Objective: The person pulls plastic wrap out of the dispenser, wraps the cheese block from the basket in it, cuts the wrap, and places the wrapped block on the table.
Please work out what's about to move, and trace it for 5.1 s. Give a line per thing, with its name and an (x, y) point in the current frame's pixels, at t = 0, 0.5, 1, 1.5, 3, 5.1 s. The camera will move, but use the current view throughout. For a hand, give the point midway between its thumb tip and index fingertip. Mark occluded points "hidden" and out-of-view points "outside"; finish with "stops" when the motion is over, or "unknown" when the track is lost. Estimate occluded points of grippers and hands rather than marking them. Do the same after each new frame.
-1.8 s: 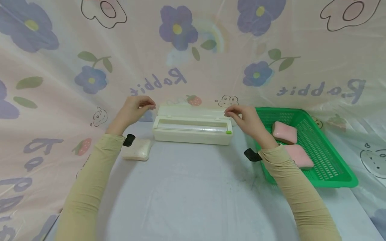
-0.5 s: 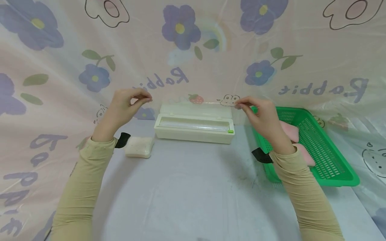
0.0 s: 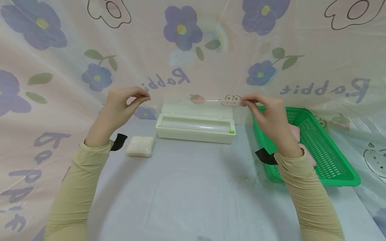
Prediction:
clear plastic wrap sheet: (195, 110) (194, 109) (194, 130) (194, 169) stops
left hand: (149, 98) (144, 98) (139, 129) (152, 193) (156, 198) (157, 200)
right hand: (246, 101) (249, 99) (249, 135) (238, 203) (236, 224) (321, 140)

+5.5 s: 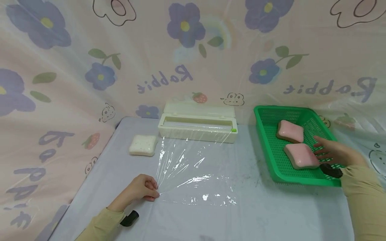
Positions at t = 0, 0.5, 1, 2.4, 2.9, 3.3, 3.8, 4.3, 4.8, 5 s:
pink cheese block: (302, 155) (300, 154) (296, 151) (247, 133) (213, 153) (201, 163) (195, 166) stops
right hand: (320, 143) (313, 146) (306, 145) (257, 121) (220, 143) (208, 154) (203, 158) stops

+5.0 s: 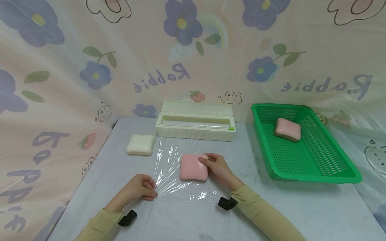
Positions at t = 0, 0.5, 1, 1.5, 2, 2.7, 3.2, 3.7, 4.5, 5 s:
clear plastic wrap sheet: (194, 167) (194, 167) (195, 167) (195, 167) (195, 167) (195, 161) (195, 158) stops
left hand: (157, 193) (157, 193) (158, 192) (157, 191) (156, 191) (155, 181) (157, 161) (162, 162) (164, 161) (189, 175)
right hand: (202, 159) (206, 159) (217, 162) (233, 194) (233, 201) (233, 182) (231, 169) (229, 171) (228, 161) (204, 173)

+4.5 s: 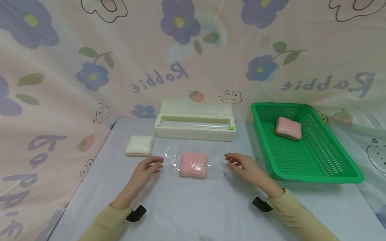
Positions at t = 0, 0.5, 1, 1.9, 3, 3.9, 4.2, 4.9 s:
pink cheese block: (194, 165) (194, 165) (194, 163) (195, 159) (195, 141) stops
clear plastic wrap sheet: (194, 158) (194, 158) (194, 157) (195, 154) (195, 141) stops
left hand: (163, 163) (189, 176) (187, 172) (189, 161) (186, 136) (168, 137) (164, 140) (171, 141)
right hand: (228, 162) (204, 174) (204, 173) (204, 163) (208, 138) (223, 141) (225, 141) (219, 140)

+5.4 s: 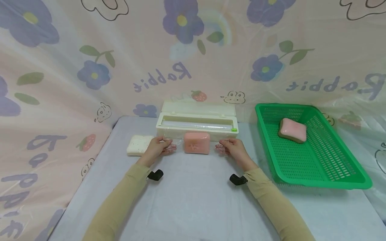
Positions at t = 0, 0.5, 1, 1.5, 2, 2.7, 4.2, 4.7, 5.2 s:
clear plastic wrap sheet: (197, 143) (197, 143) (197, 145) (200, 145) (200, 142) (210, 140) stops
small green slide cutter: (235, 130) (235, 130) (235, 130) (235, 130) (235, 130) (235, 130) (235, 129) (233, 129) (227, 128)
left hand: (172, 142) (170, 141) (168, 140) (161, 130) (212, 114) (240, 123) (237, 128) (234, 128) (230, 127)
right hand: (222, 142) (226, 140) (228, 139) (236, 139) (238, 133) (234, 129) stops

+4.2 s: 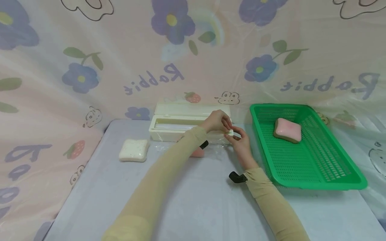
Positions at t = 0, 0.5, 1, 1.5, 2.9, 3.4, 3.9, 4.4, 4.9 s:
small green slide cutter: (230, 131) (228, 131) (222, 130) (219, 131) (190, 129) (170, 129) (159, 129) (153, 128) (153, 129)
left hand: (232, 130) (229, 130) (224, 129) (222, 129) (193, 128) (171, 127) (160, 127) (155, 127) (153, 126)

